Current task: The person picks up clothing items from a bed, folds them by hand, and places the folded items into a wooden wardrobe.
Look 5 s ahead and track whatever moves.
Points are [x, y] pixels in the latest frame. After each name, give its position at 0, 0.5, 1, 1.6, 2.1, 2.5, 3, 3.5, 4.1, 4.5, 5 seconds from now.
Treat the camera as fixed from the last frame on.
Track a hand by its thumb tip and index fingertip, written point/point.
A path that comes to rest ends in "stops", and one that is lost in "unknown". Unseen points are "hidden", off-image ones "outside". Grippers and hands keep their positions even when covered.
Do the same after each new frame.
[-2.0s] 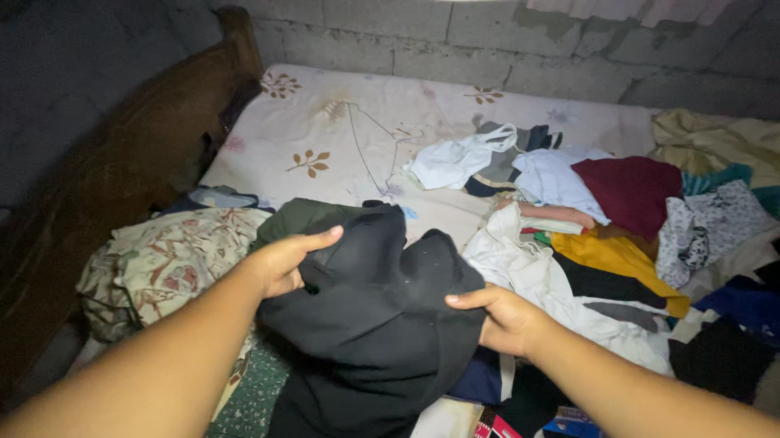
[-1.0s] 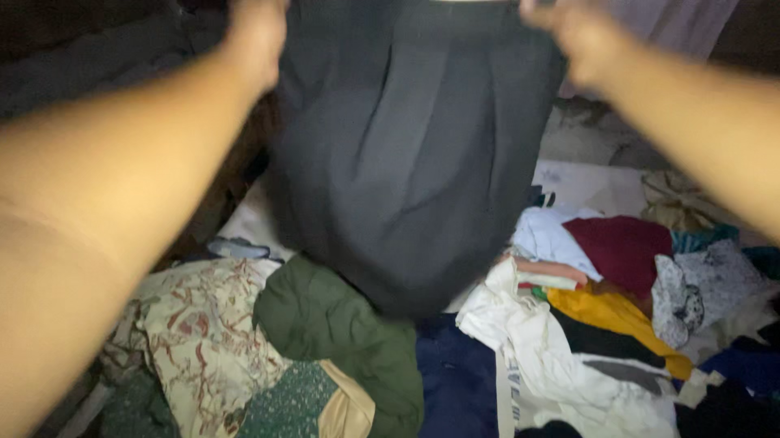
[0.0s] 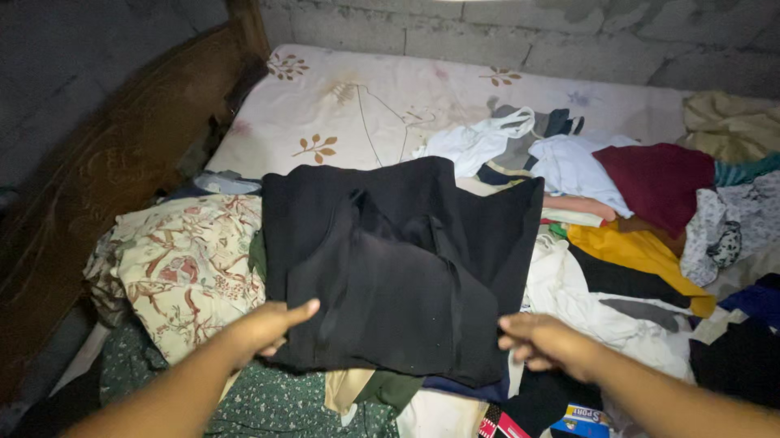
black sleeveless dress: [396, 268] [394, 272] [392, 291] [389, 288] [381, 288] [393, 287] [401, 286] [396, 271] stops
left hand: [314, 307]/[302, 328] [302, 317]/[317, 285] [291, 380]/[270, 369] [331, 237]/[331, 256] [212, 177]/[264, 183] [249, 222]/[255, 204] [249, 151]/[258, 141] [301, 247]/[287, 252] [320, 337]/[315, 324] [339, 418]/[316, 353] [349, 370]/[355, 318]
right hand: [505, 322]/[502, 334] [462, 298]/[455, 292] [486, 405]/[495, 414] [473, 260]/[456, 279] [525, 254]/[473, 256] [546, 242]/[529, 217] [573, 176]/[553, 160] [504, 254]/[496, 274] [462, 341]/[461, 328] [452, 383]/[449, 345] [462, 371]/[452, 331]

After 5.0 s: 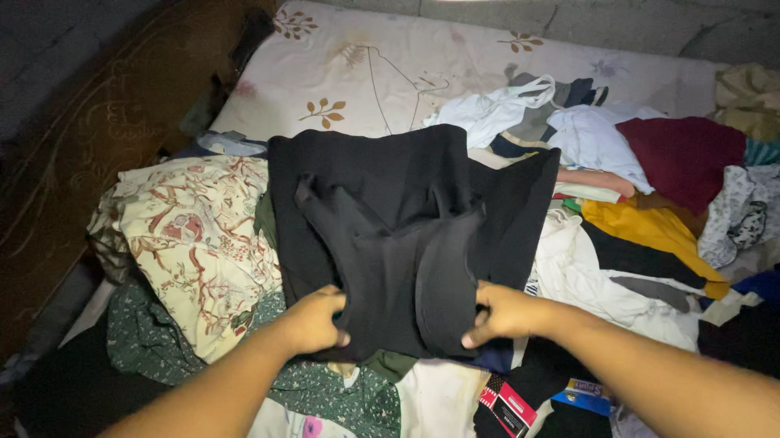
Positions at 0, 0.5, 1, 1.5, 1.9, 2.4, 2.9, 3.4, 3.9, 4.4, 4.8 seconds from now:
black sleeveless dress: [400, 243] [399, 246] [401, 244] [410, 223] [404, 246] [402, 242] [427, 97] [460, 58] [498, 39] outside [514, 31]
left hand: [351, 336]/[357, 286] [312, 345]/[310, 328] [307, 290]/[306, 285] [282, 202]/[285, 191] [304, 284]/[273, 290] [310, 317]/[305, 303] [276, 10]/[268, 19] outside outside outside outside
right hand: [464, 342]/[455, 303] [473, 348]/[449, 296] [481, 336]/[468, 302] [566, 239]/[541, 241] [493, 320]/[506, 322] [490, 353]/[487, 317] [578, 32]/[561, 37] outside outside outside outside

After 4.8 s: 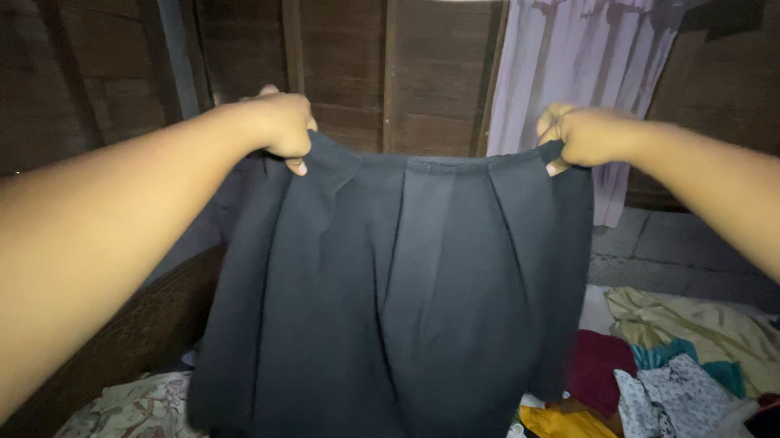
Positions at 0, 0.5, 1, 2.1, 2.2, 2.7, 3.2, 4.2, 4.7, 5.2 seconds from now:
black sleeveless dress: [400, 298] [404, 259] [432, 258] [411, 291] [403, 294] [380, 297] [427, 287] [407, 282] [409, 275] [420, 268]
left hand: [300, 170]/[307, 142] [302, 118]/[335, 116] [370, 70]/[396, 68] [387, 105]/[409, 103] [369, 114]/[390, 114] [330, 146]/[343, 134] [414, 178]/[434, 76] [380, 157]/[405, 133] [357, 143]/[370, 130] [369, 142]/[399, 122]
right hand: [540, 174]/[530, 154] [568, 124]/[543, 122] [536, 78]/[540, 73] [501, 139]/[476, 138] [494, 184]/[477, 150] [439, 164]/[436, 142] [452, 133]/[474, 111] [468, 225]/[491, 233] [463, 219]/[471, 207] [478, 197]/[480, 195]

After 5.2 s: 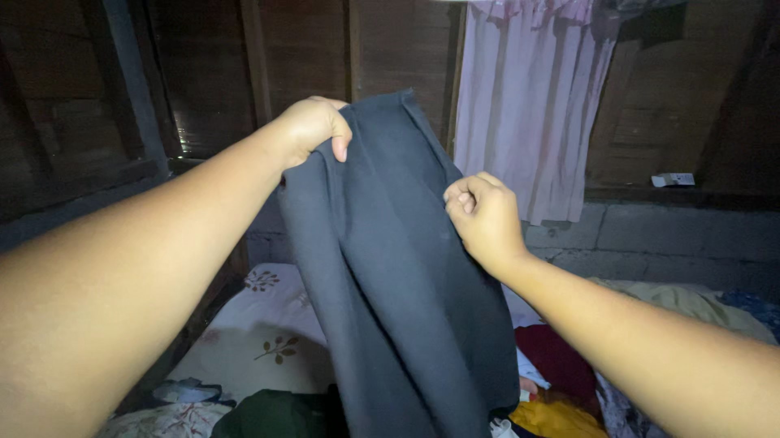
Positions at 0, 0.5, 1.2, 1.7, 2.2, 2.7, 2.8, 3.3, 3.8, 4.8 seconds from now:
black sleeveless dress: [400, 274] [402, 273] [398, 271] [383, 306] [416, 298] [451, 312] [447, 339] outside outside outside
left hand: [340, 151]/[369, 131] [340, 152]/[358, 137] [333, 148]/[361, 128] [351, 188]/[368, 172] [385, 213]/[410, 199] [326, 260]/[350, 252] [301, 294]/[327, 291] outside outside outside
right hand: [451, 200]/[452, 198] [464, 211]/[471, 204] [494, 222]/[502, 226] [453, 359]/[450, 372] [369, 397]/[379, 343] outside/[411, 392] outside outside outside outside

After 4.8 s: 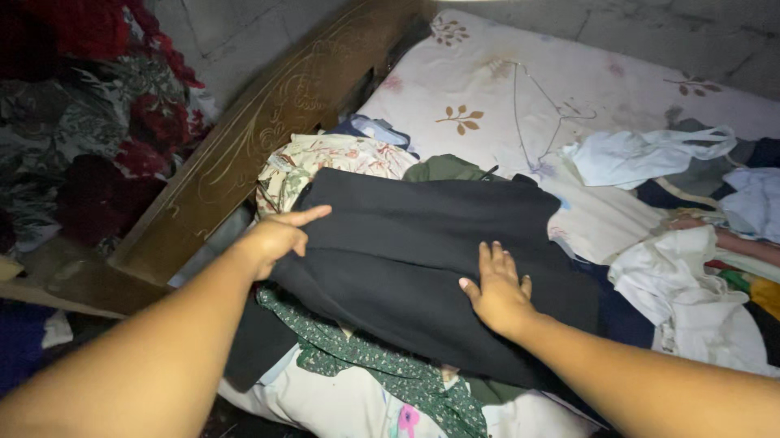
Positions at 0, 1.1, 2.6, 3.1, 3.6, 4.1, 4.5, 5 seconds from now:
black sleeveless dress: [427, 274] [446, 288] [444, 295] [447, 295] [441, 289] [440, 291] [442, 289] [435, 287]
left hand: [300, 251]/[329, 210] [348, 209]/[336, 176] [336, 228]/[328, 211] [322, 216]/[293, 203] [360, 235]/[351, 232] [392, 262]/[385, 255] [398, 253]/[387, 256] [389, 257]/[382, 258]
right hand: [461, 283]/[484, 242] [435, 221]/[430, 177] [495, 234]/[498, 211] [508, 227]/[513, 205] [464, 269]/[469, 262] [523, 285]/[537, 260] [589, 290]/[582, 271] [610, 270]/[609, 265]

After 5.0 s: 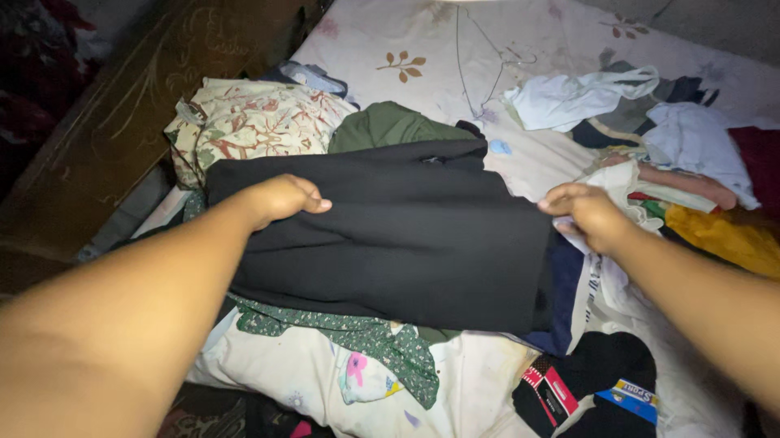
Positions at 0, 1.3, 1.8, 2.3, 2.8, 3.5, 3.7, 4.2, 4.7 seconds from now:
black sleeveless dress: [380, 237] [374, 242] [417, 232] [519, 140] [659, 142] [716, 156] [710, 97] outside [760, 61]
left hand: [329, 209]/[323, 211] [260, 214]/[252, 213] [289, 148]/[247, 126] outside outside outside outside outside outside
right hand: [546, 207]/[546, 203] [453, 240]/[450, 217] [432, 176]/[440, 134] outside outside outside [702, 155]/outside [733, 114]/[767, 45] outside

